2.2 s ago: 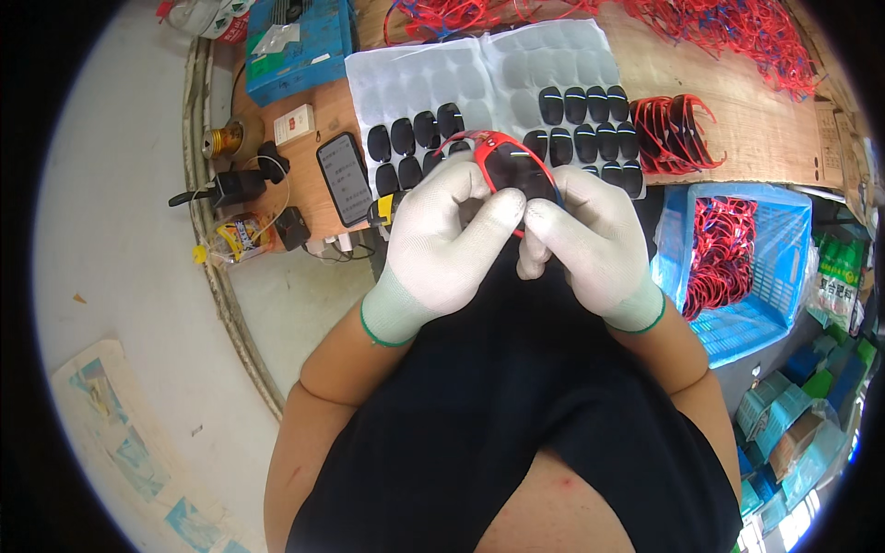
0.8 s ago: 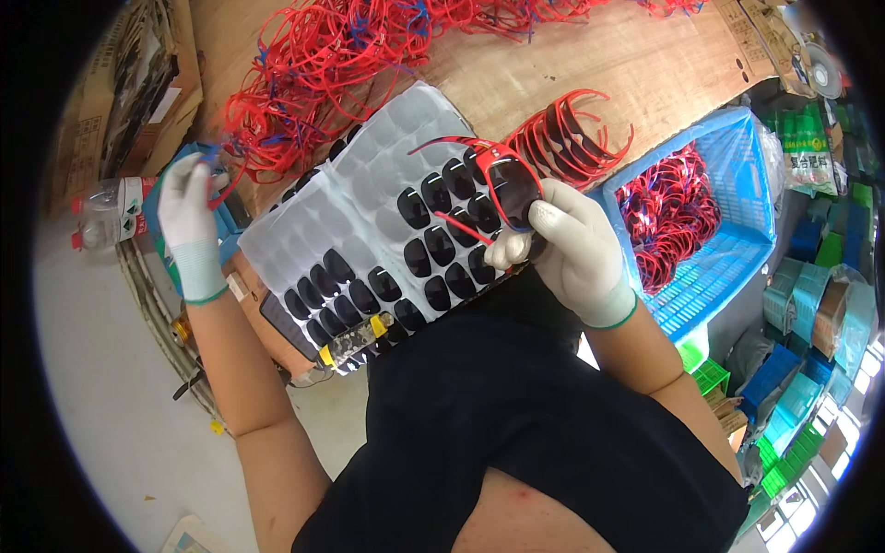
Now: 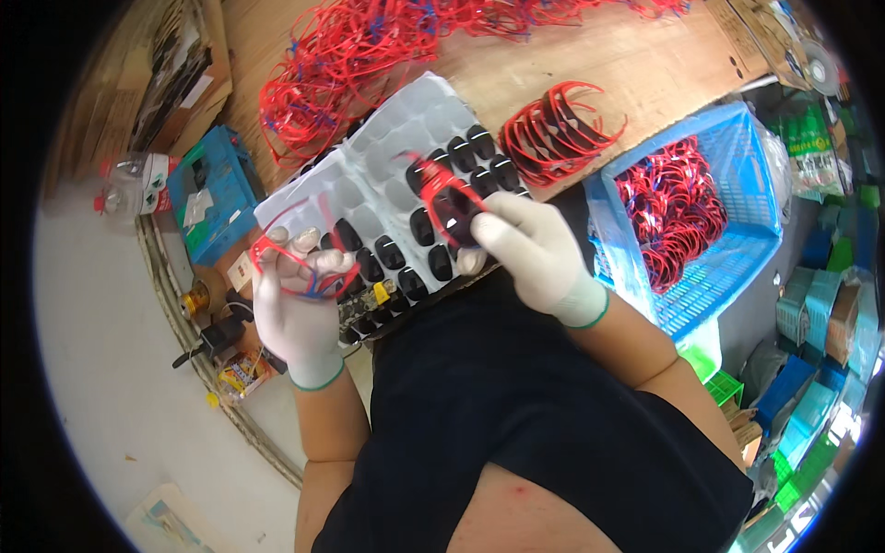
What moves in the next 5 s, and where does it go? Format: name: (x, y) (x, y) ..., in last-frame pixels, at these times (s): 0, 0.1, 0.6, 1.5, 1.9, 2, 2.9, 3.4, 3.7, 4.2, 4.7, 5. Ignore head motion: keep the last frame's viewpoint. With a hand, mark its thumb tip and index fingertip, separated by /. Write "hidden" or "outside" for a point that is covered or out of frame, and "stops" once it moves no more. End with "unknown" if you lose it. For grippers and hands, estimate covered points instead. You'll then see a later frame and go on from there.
red sunglasses: (463, 221) (455, 263) (436, 291) (584, 114) (586, 110) (585, 110) (562, 129) stops
red sunglasses frame: (304, 274) (311, 288) (331, 301) (309, 265) (307, 270) (297, 278) (394, 292) (402, 319) (424, 275) (411, 288) (407, 316) (401, 317)
dark lens: (481, 141) (481, 141) (481, 141) (481, 141) (481, 141) (481, 141) (435, 268) (430, 306) (453, 261) (440, 277) (429, 315) (427, 312)
camouflage and yellow utility knife: (362, 303) (362, 303) (362, 303) (362, 303) (362, 303) (362, 303) (362, 303) (362, 303) (376, 294) (399, 287) (371, 308) (371, 308)
left hand: (265, 268)/(275, 219) (333, 286)/(301, 216) (382, 287)/(388, 273) (310, 277)/(312, 248) (322, 289)/(321, 255) (316, 292)/(313, 260) (406, 309)/(406, 288) (412, 341)/(423, 327) (360, 313)/(353, 297) (390, 308)/(383, 298) (411, 345)/(416, 329) (407, 339)/(412, 330)
right hand: (486, 222)/(468, 236) (465, 264)/(479, 282) (427, 297)/(448, 302) (582, 106)/(582, 113) (590, 98)/(593, 101) (584, 94)/(589, 95) (425, 280)/(413, 247) (425, 283)/(411, 291) (458, 241)/(440, 249) (446, 263)/(429, 268) (424, 299)/(418, 309) (423, 297)/(416, 308)

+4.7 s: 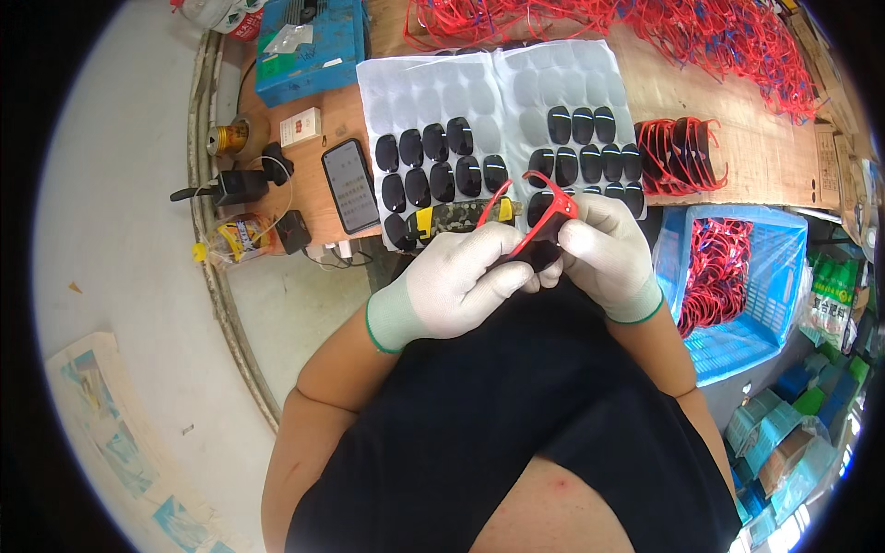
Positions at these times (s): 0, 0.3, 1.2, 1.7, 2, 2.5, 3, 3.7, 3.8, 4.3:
red sunglasses frame: (531, 238) (522, 236) (503, 225) (543, 229) (554, 235) (542, 219) (587, 212) (548, 216) stops
dark lens: (541, 249) (540, 245) (516, 231) (563, 236) (566, 245) (560, 237) (574, 245) hidden hidden hidden
dark lens: (459, 135) (459, 135) (459, 135) (459, 135) (459, 135) (462, 129) (460, 129) (536, 217) stops
left hand: (526, 270)/(531, 256) (526, 262)/(529, 255) (515, 260)/(524, 199) (547, 275)/(556, 215) (544, 265)/(560, 219) (484, 142)/(464, 127) (465, 136)/(437, 121) (514, 191)/(536, 202) (513, 193)/(539, 206) (518, 196)/(531, 205)
right hand: (562, 228)/(543, 237) (564, 225)/(540, 235) (528, 236)/(527, 252) (575, 252)/(559, 254) (565, 246)/(553, 264) (590, 258)/(586, 248) (575, 268)/(581, 176) (552, 246)/(539, 245) (556, 243)/(537, 246) (560, 244)/(544, 236)

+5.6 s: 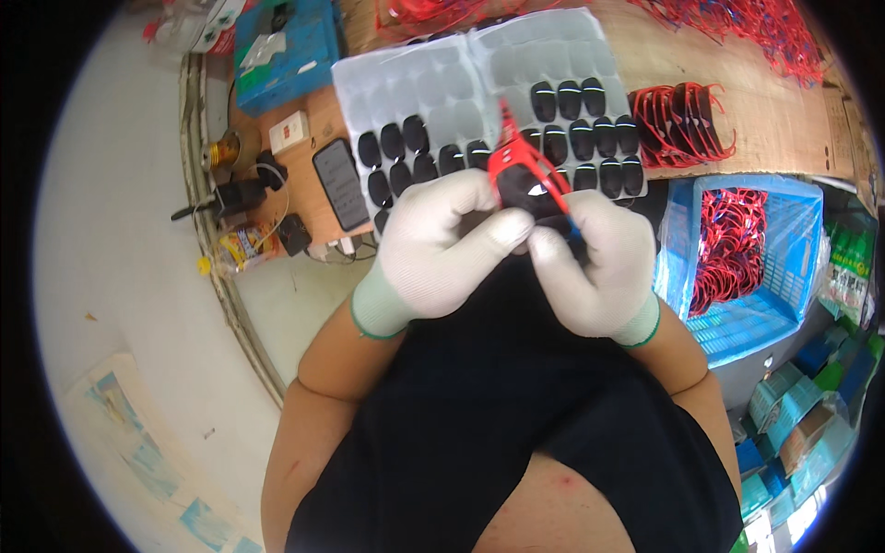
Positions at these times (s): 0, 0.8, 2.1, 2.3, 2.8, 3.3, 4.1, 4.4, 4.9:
red sunglasses frame: (542, 191) (737, 98) (712, 117) stops
red sunglasses frame: hidden hidden outside (347, 62) (503, 190) (501, 216) (521, 240) (510, 233) (525, 174)
dark lens: (593, 97) (593, 97) (588, 96) (605, 128) (528, 192) (514, 227) (528, 248) (517, 245) (533, 222)
left hand: (514, 214)/(517, 214) (525, 151)/(534, 143) outside (379, 74)/(382, 52) (506, 223)/(510, 213) (499, 242)/(507, 242) (519, 273)/(528, 235) (499, 274)/(505, 245) (371, 141)/(353, 146)
right hand: (539, 233)/(538, 219) (722, 105)/(719, 113) (597, 103)/(595, 87) (615, 140)/(603, 113) (547, 187)/(539, 156) (539, 197)/(512, 217) (530, 256)/(529, 267) (525, 260)/(535, 187) (545, 254)/(509, 194)

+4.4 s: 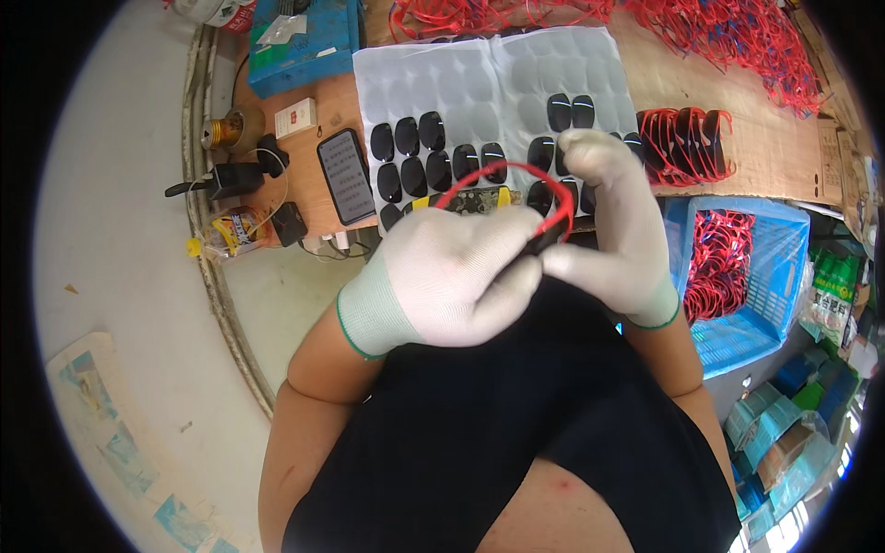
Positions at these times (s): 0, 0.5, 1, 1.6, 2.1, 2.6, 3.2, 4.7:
red sunglasses frame: (539, 228) (594, 176) (552, 190) (617, 206) (683, 218) (711, 223) (790, 234) (729, 132)
dark lens: (548, 239) (564, 220) hidden hidden hidden hidden hidden hidden
dark lens: (383, 141) (375, 142) (498, 201) (518, 204) (514, 188) (511, 172) (541, 157) hidden
left hand: (524, 267)/(534, 239) (383, 132)/(362, 136) (468, 184)/(471, 164) (500, 179)/(523, 186) (475, 157)/(499, 157) (501, 186)/(504, 176) (530, 167)/(545, 168) (388, 34)/(385, 44)
right hand: (551, 256)/(567, 186) (567, 253)/(539, 191) (537, 242)/(528, 198) (544, 228)/(527, 240) (528, 220)/(536, 222) (542, 211)/(547, 203) (561, 193)/(553, 197) (712, 136)/(708, 141)

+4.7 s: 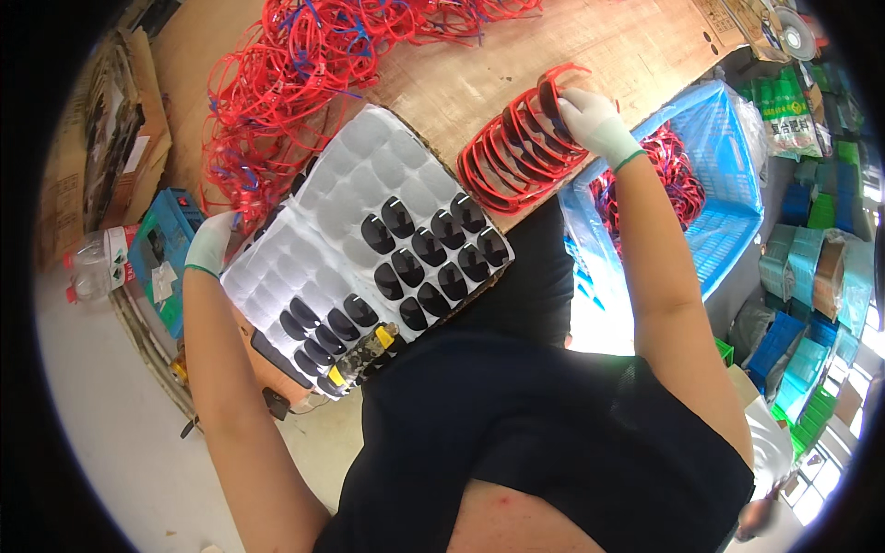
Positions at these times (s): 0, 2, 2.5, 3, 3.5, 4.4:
red sunglasses frame: (557, 108) (520, 184) stops
red sunglasses frame: hidden (377, 377) (347, 375) (383, 395) (384, 403) (392, 414)
dark lens: (398, 217) (407, 231) (396, 402) (384, 397) (391, 416) (395, 426)
left hand: (233, 220)/(238, 229) (378, 396)/(383, 386) (360, 387)/(360, 370) (394, 413)/(402, 398) (382, 425)/(399, 418) (404, 435)/(393, 417)
right hand: (558, 98)/(560, 102) (418, 241)/(422, 221) (414, 395)/(368, 378) (393, 379)/(381, 361) (402, 391)/(400, 397) (429, 423)/(433, 397)

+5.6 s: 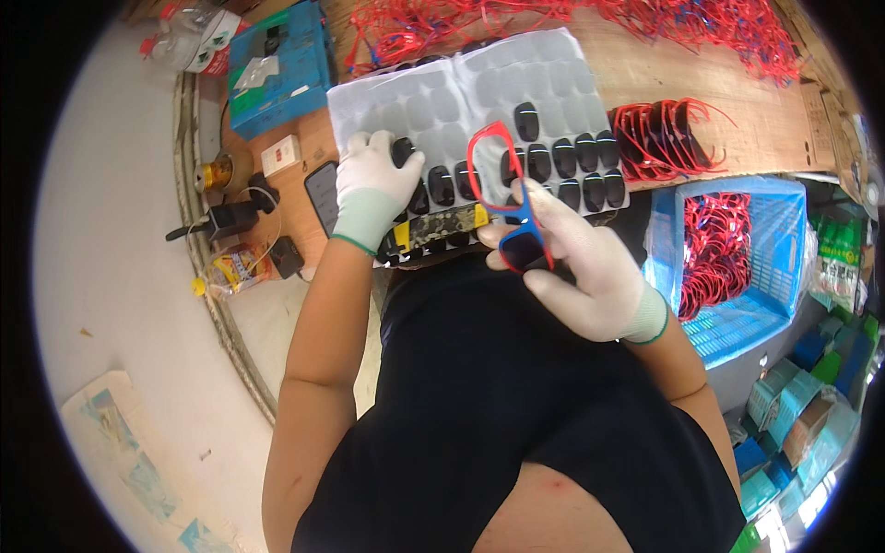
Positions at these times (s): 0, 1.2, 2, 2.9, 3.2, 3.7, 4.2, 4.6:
red sunglasses frame: (514, 205) (520, 219) (514, 217) (586, 214) (643, 178) (697, 132) stops
red sunglasses frame: hidden hidden hidden hidden hidden (322, 7) (348, 6) (356, 157)
dark lens: (404, 152) (505, 228) (497, 219) (584, 209) (646, 168) hidden hidden hidden
left hand: (418, 156)/(387, 141) (489, 209)/(499, 216) (502, 245)/(503, 237) outside/(352, 3) outside outside (329, 4)/outside (354, 189)/(346, 158)
right hand: (538, 278)/(515, 191) (531, 249)/(523, 248) (521, 250)/(521, 244) (591, 248)/(587, 232) (638, 208)/(637, 194) (696, 129)/(695, 132) (692, 121)/(689, 126) (717, 115)/(713, 123)

